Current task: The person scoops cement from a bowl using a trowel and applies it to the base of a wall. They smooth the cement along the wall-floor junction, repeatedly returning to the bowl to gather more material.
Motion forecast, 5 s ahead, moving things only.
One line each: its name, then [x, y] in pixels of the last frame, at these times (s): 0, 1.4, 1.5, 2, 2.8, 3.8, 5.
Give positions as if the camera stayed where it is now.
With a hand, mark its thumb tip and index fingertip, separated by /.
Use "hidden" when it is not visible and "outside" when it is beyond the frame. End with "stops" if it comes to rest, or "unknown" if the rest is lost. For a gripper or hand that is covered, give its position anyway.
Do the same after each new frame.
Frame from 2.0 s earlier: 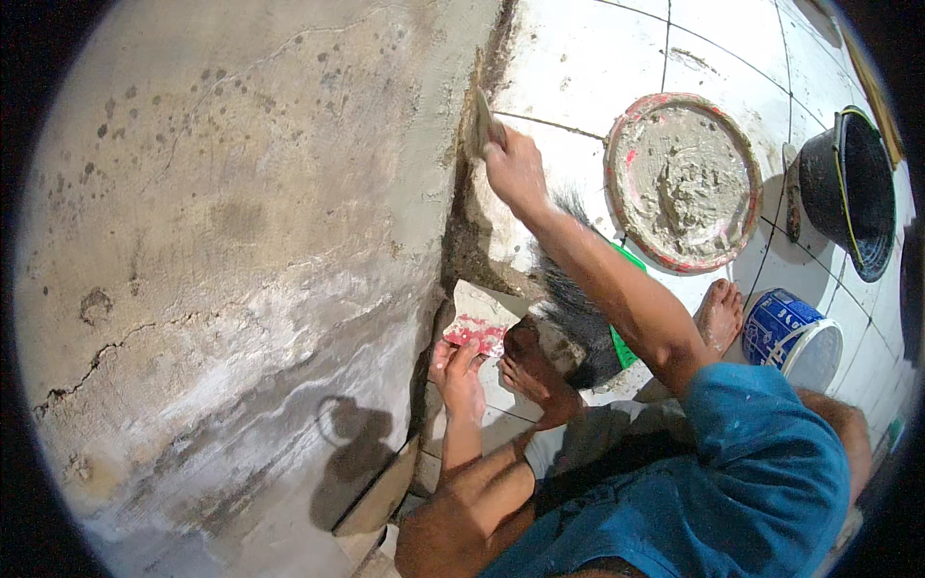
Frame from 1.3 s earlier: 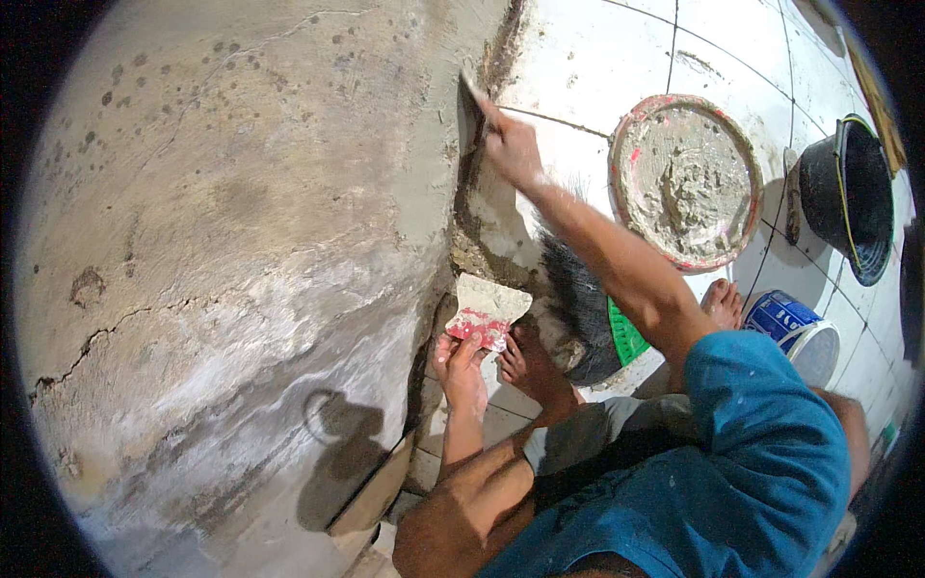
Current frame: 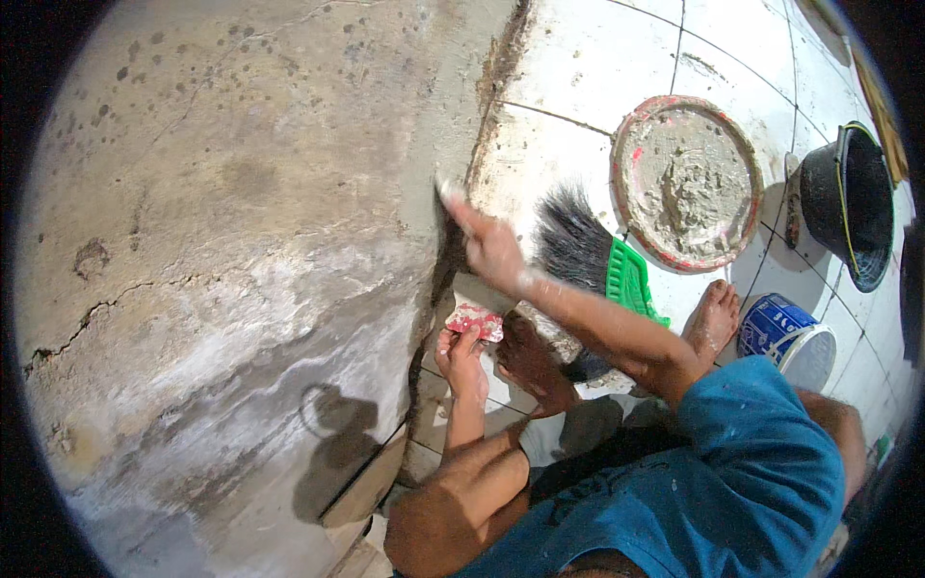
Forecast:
red plastic cement scraper: [448, 191] [522, 204] [521, 170] [525, 172] [570, 166] [580, 232] [471, 96]
red plastic cement scraper: [477, 309] [488, 279] [479, 271] [510, 239] [459, 176] [534, 259] [484, 294]
left hand: [473, 326]/[463, 318] [481, 305]/[471, 307] [479, 313]/[468, 313] [504, 294]/[495, 286] [452, 252]/[447, 240] [470, 254]/[486, 231] [477, 316]/[460, 304]
right hand: [477, 232]/[450, 193] [553, 200]/[537, 198] [552, 197]/[535, 184] [574, 236]/[542, 180] [597, 192]/[584, 179] [604, 220]/[590, 218] [478, 132]/[471, 107]

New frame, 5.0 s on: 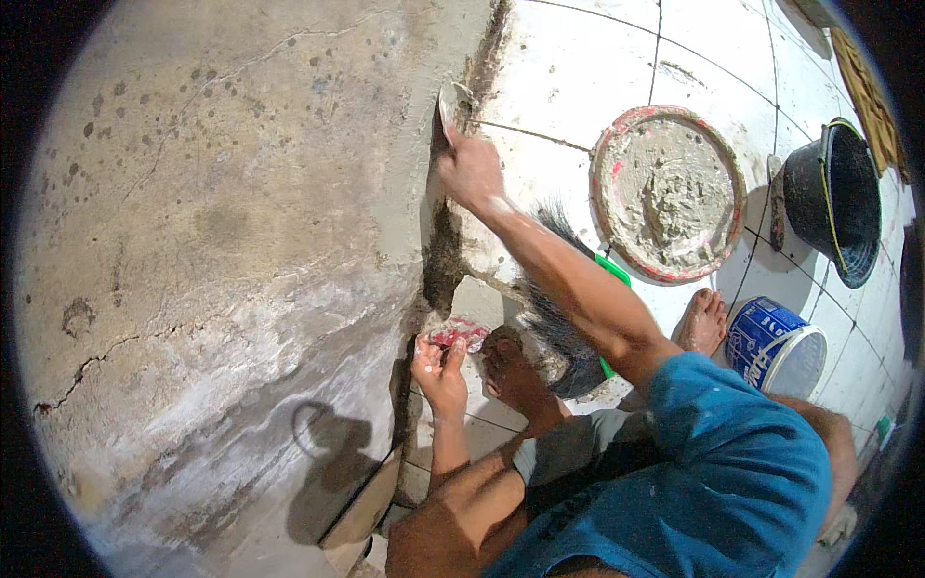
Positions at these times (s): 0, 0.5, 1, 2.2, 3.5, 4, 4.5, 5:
red plastic cement scraper: [447, 116] [456, 100] [490, 83] [429, 240] [712, 208] [722, 194] [699, 202] [669, 221]
red plastic cement scraper: [468, 316] [468, 316] [465, 313] [463, 322] [720, 208] [646, 195] [637, 194] [650, 203]
left hand: [462, 339]/[444, 327] [458, 343]/[441, 332] [456, 342]/[441, 330] [460, 346]/[445, 336] [699, 252]/[690, 239] [623, 209]/[609, 202] [630, 209]/[616, 199] [630, 211]/[618, 199]
right hand: [455, 152]/[447, 127] [465, 140]/[453, 98] [486, 113]/[487, 104] [471, 264]/[441, 227] [717, 241]/[709, 209] [738, 195]/[732, 196] [711, 203]/[703, 203] [674, 204]/[671, 209]

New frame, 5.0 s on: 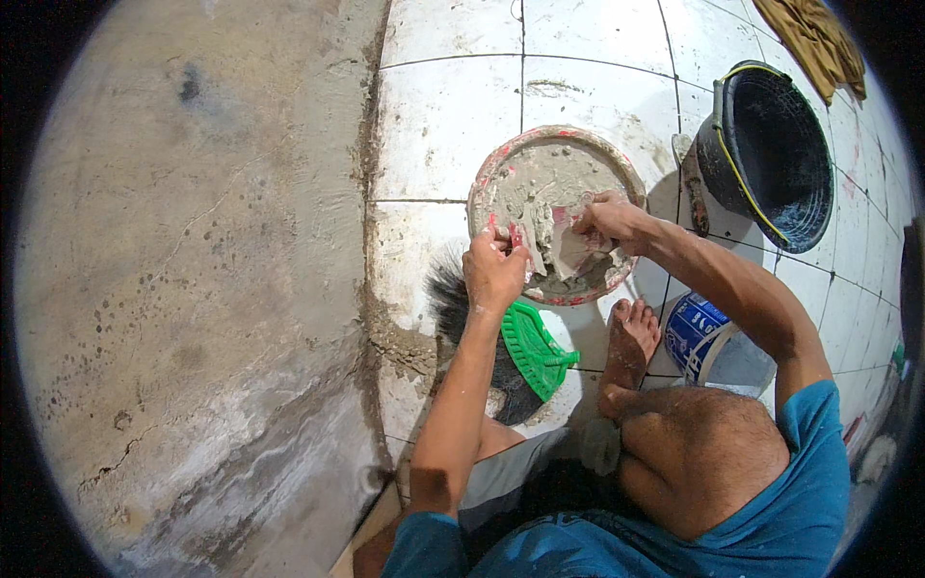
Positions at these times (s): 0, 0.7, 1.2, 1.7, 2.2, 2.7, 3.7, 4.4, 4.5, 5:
red plastic cement scraper: [575, 241] [608, 175] [600, 233] [626, 190] [418, 223] [334, 249] [299, 200] [297, 198] [301, 211] [335, 336]
red plastic cement scraper: [523, 243] [525, 253] [539, 268] [535, 240] [525, 245] [514, 250] stops
left hand: [520, 249]/[510, 239] [487, 281]/[500, 268] [497, 268]/[507, 250] [536, 247]/[509, 227] [422, 383]/[408, 369] [413, 386]/[407, 379] [423, 393]/[418, 385] [418, 397]/[415, 389] [419, 397]/[416, 390] [423, 385]/[418, 380]
right hand: [576, 224]/[576, 229] [615, 176]/[617, 181] [616, 223]/[605, 222] [634, 183]/[631, 185] [444, 247]/[440, 242] [335, 293]/[331, 253] [277, 153]/[279, 159] [346, 211]/[317, 197] [347, 227]/[317, 215] [381, 346]/[343, 335]

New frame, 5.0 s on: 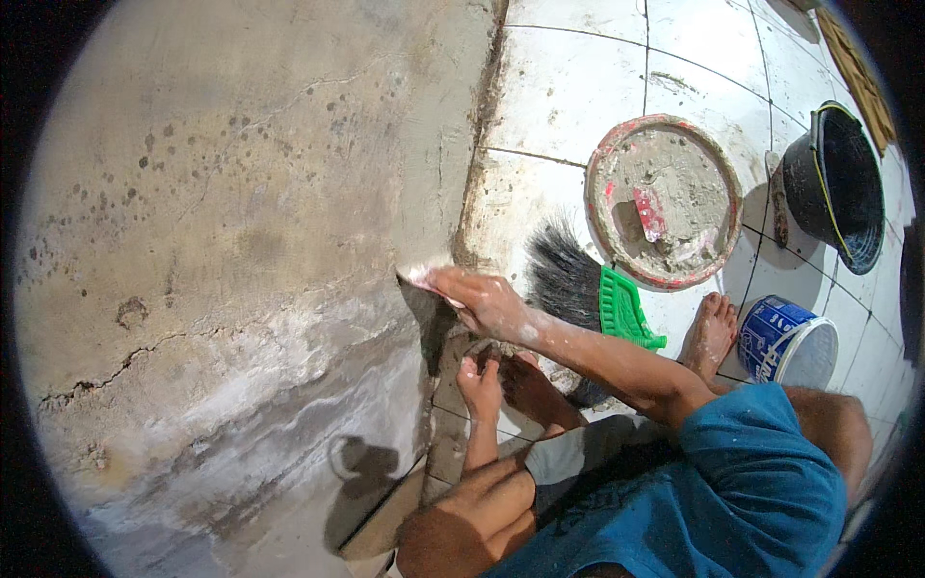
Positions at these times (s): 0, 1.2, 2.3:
red plastic cement scraper: [421, 279] [426, 138] [462, 76]
right hand: [469, 299]/[432, 278] [470, 167]/[431, 141] [500, 111]/[478, 79]

